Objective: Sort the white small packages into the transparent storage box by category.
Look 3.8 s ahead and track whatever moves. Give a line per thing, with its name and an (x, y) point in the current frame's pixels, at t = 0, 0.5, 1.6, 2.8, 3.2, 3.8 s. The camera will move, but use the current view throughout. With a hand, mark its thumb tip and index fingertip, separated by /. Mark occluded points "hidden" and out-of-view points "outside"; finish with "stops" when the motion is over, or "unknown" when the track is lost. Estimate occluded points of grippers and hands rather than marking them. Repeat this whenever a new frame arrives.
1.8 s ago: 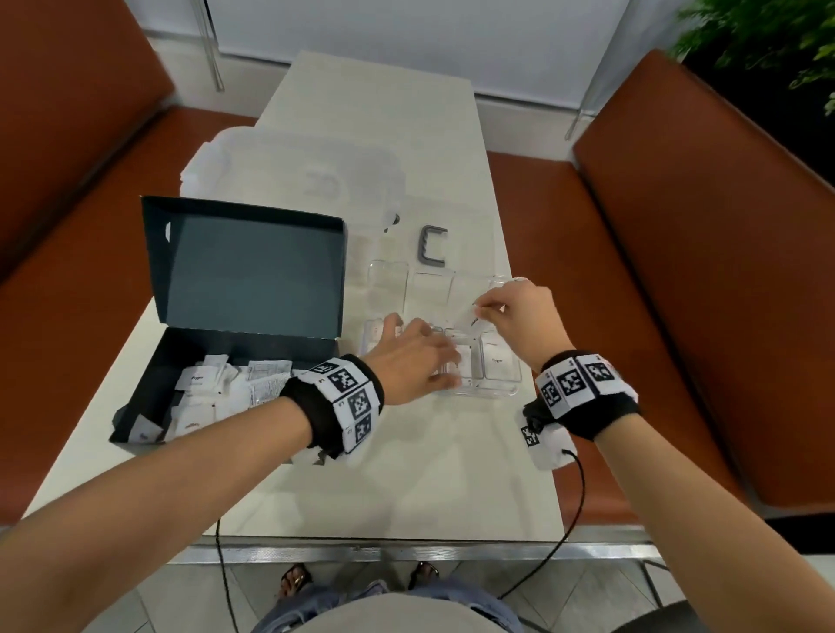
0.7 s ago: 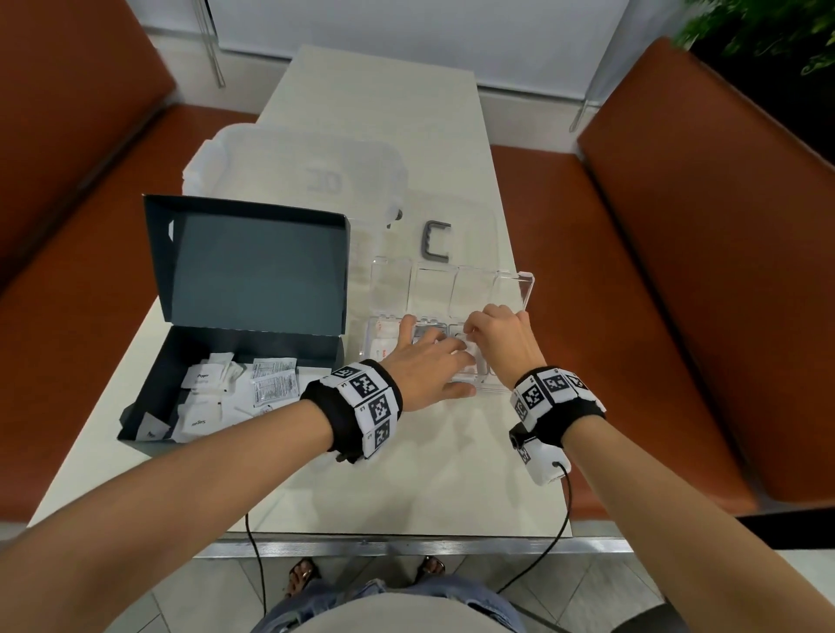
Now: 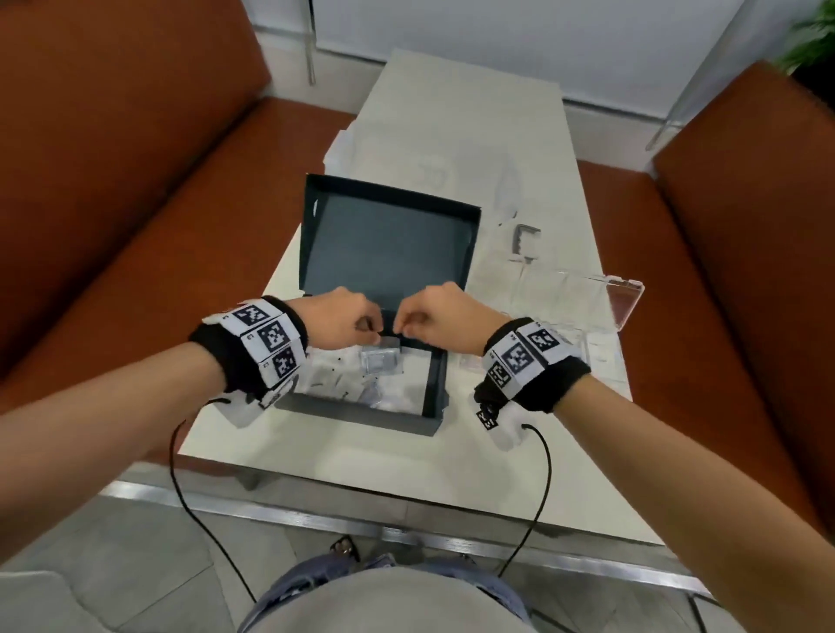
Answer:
white and green Stevia sachet: hidden hidden hidden (379, 387) (404, 310) (399, 294)
bunch of small white sachets: hidden hidden hidden (326, 310) (336, 309) (344, 337)
left hand: (378, 336)/(380, 333) (336, 389)/(354, 334) (327, 388)/(338, 356) (328, 332)/(329, 327) (354, 308)/(357, 285) (378, 286)/(384, 315)
right hand: (412, 326)/(401, 329) (393, 383)/(371, 344) (399, 400)/(382, 354) (387, 408)/(375, 388) (394, 312)/(388, 306) (404, 300)/(395, 288)

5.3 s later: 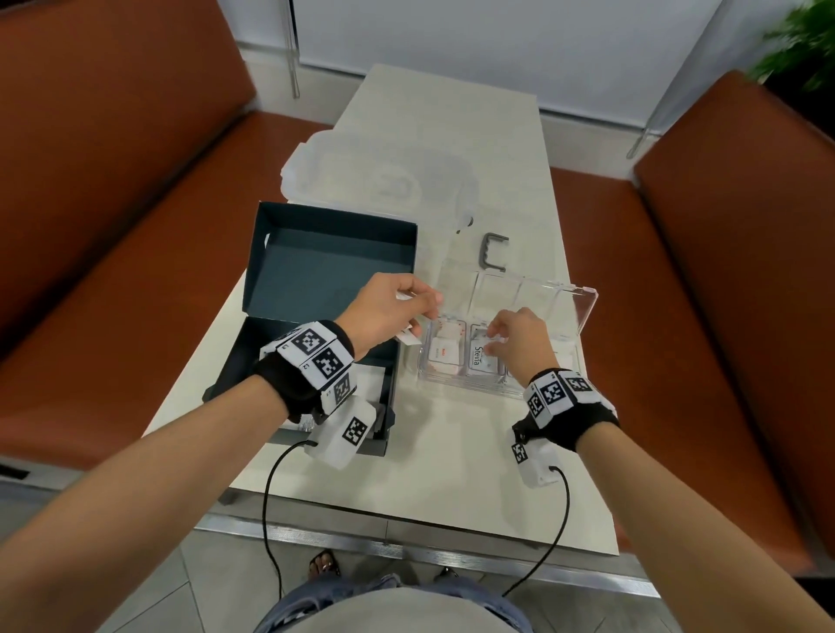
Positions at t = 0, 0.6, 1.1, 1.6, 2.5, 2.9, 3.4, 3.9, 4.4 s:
bunch of small white sachets: (408, 333) (423, 334) (434, 334) (453, 346) (465, 332) hidden hidden hidden hidden
white pepper sachet: hidden hidden (482, 310) (538, 350) (525, 360) (520, 365) stops
white salt sachet: hidden hidden hidden hidden (472, 327) (505, 320) (518, 338) (581, 336) (559, 362)
left hand: (440, 296)/(437, 303) (465, 292)/(462, 291) (469, 313)/(467, 313) (484, 325)/(482, 326) (479, 285)/(497, 306) (509, 298)/(515, 312) (518, 314)/(524, 315) (554, 299)/(545, 313) (518, 292)/(530, 307)
right hand: (488, 346)/(489, 338) (458, 299)/(464, 301) (496, 313)/(493, 302) (552, 331)/(542, 331) (489, 318)/(492, 305) (495, 311)/(511, 317) (531, 333)/(532, 328) (600, 330)/(596, 328) (575, 358)/(579, 357)

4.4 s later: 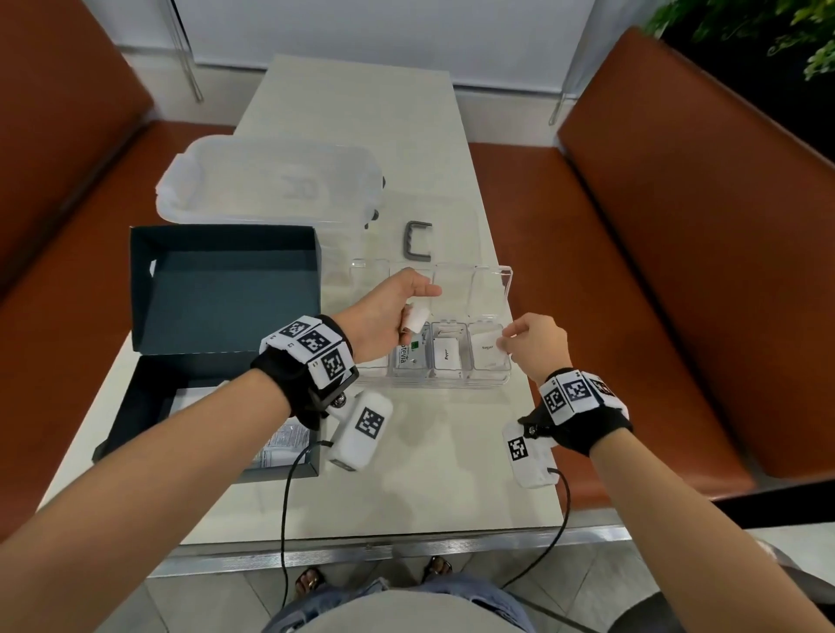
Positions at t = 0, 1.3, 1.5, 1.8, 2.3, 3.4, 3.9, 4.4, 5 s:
white sachet with red lettering: (416, 315) (367, 330) (367, 346) (369, 355) (367, 363) (362, 350) stops
left hand: (425, 283)/(442, 296) (351, 330)/(355, 334) (346, 351)/(356, 353) (350, 357)/(361, 357) (347, 352)/(358, 357) (245, 451)/(304, 418) (251, 442)/(258, 439) (228, 437)/(252, 415) (205, 430)/(249, 374)
right hand: (501, 338)/(504, 337) (384, 313)/(378, 315) (375, 324)/(368, 328) (364, 335)/(357, 339) (363, 356)/(359, 347) (312, 381)/(303, 357) (312, 381)/(306, 361) stops

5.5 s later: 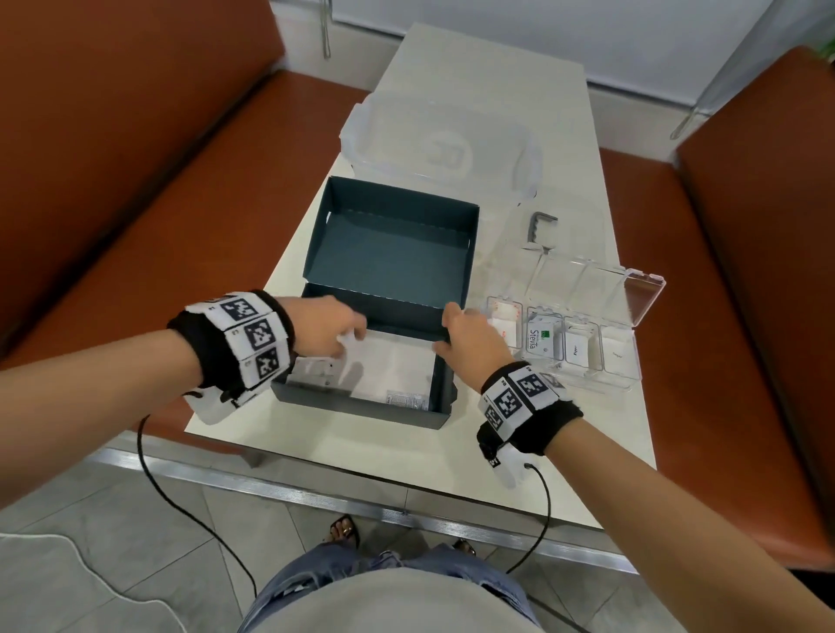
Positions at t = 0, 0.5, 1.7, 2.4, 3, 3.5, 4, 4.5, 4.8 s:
stack of white sachets: hidden hidden (310, 371) (351, 320) (493, 311) (546, 273) (589, 293) (574, 297) (575, 301)
white salt sachet: hidden hidden hidden hidden hidden (602, 310) (649, 328) (631, 353) (634, 354)
left hand: (343, 352)/(358, 341) (296, 328)/(296, 314) (293, 328)/(298, 332) (302, 280)/(299, 271) (495, 265)/(526, 289) (582, 294)/(575, 277) (617, 300)/(615, 301) (601, 301)/(597, 303) (596, 291)/(595, 300)
right hand: (441, 339)/(445, 321) (405, 398)/(390, 372) (318, 387)/(314, 371) (338, 338)/(335, 328) (516, 303)/(489, 290) (576, 287)/(581, 258) (646, 336)/(643, 332) (636, 361)/(640, 354) (620, 363)/(616, 349)

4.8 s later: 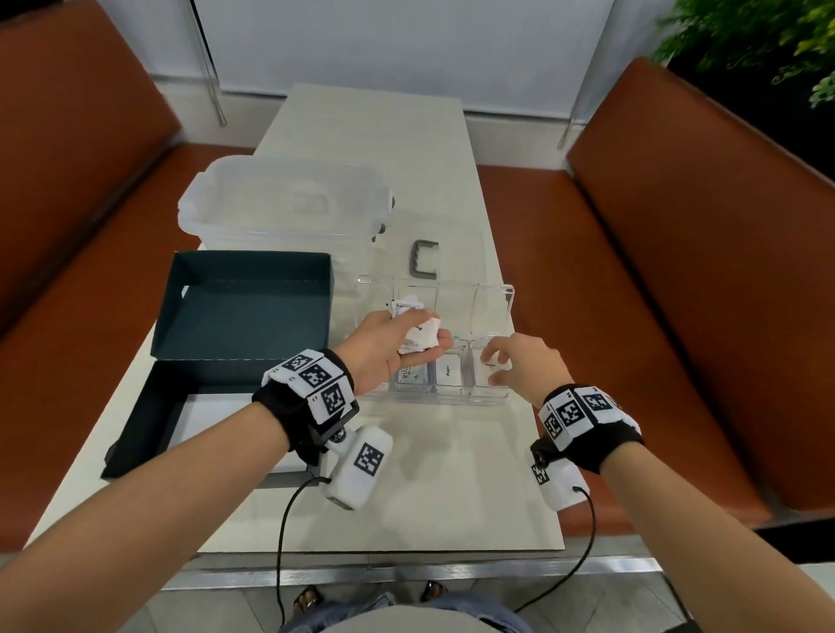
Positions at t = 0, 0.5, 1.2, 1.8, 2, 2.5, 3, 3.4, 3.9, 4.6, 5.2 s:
stack of white sachets: (416, 326) (406, 311) (386, 328) (383, 327) (390, 330) (397, 313) (367, 305) (351, 312) (341, 317) (352, 326) (375, 324)
white pepper sachet: hidden (435, 322) (450, 363) (446, 366) stops
white and green Stevia sachet: hidden hidden hidden hidden hidden (417, 329) (408, 324) (425, 353) (409, 364) stops
left hand: (431, 313)/(437, 322) (432, 325)/(438, 314) (412, 337)/(412, 341) (407, 323)/(410, 329) (397, 315)/(414, 323) (421, 307)/(432, 311) (402, 317)/(401, 314) (378, 307)/(383, 318) (368, 314)/(375, 323) (368, 296)/(382, 322) (377, 292)/(405, 306)
right hand: (489, 374)/(484, 361) (432, 314)/(438, 292) (467, 372)/(467, 360) (463, 372)/(458, 376) (458, 356)/(456, 361) (428, 305)/(427, 299) (426, 301)/(424, 306) (438, 335)/(434, 333) (426, 346)/(421, 346) (421, 373)/(413, 365) (376, 325)/(379, 314)

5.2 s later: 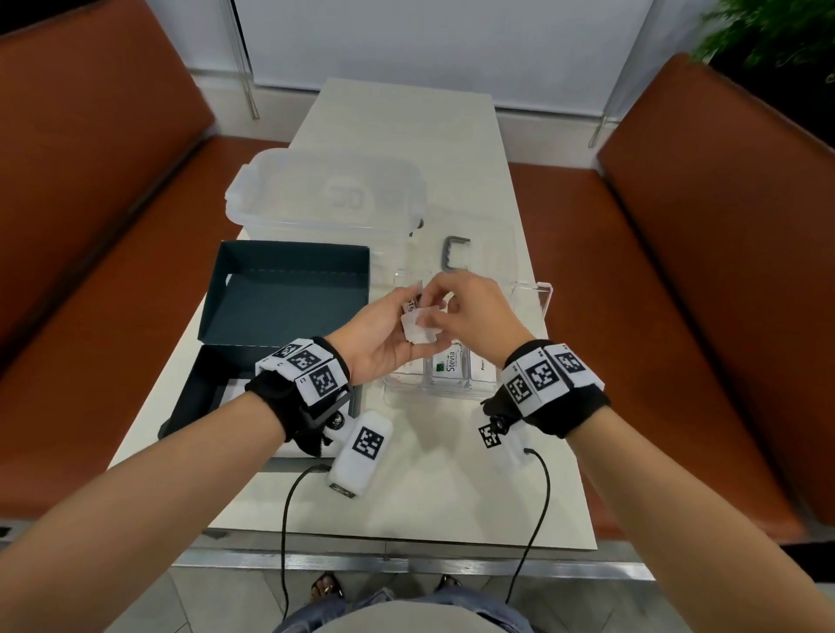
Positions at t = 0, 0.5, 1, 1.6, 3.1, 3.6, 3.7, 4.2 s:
white pepper sachet: (421, 326) (472, 304) (498, 312) (487, 334) (484, 366) stops
white and green Stevia sachet: hidden (437, 295) (452, 301) (459, 314) (437, 318) (447, 300) (448, 294) (461, 338)
left hand: (420, 286)/(446, 300) (464, 316)/(470, 310) (478, 321)/(477, 319) (472, 338)/(474, 341) (460, 332)/(465, 340) (447, 308)/(440, 311) (449, 305)/(441, 308) (418, 313)/(419, 316)
right hand: (418, 319)/(421, 307) (483, 292)/(484, 289) (508, 295)/(493, 285) (478, 315)/(473, 314) (449, 299)/(448, 290) (453, 297)/(458, 287) (454, 299)/(463, 287) (474, 329)/(478, 321)

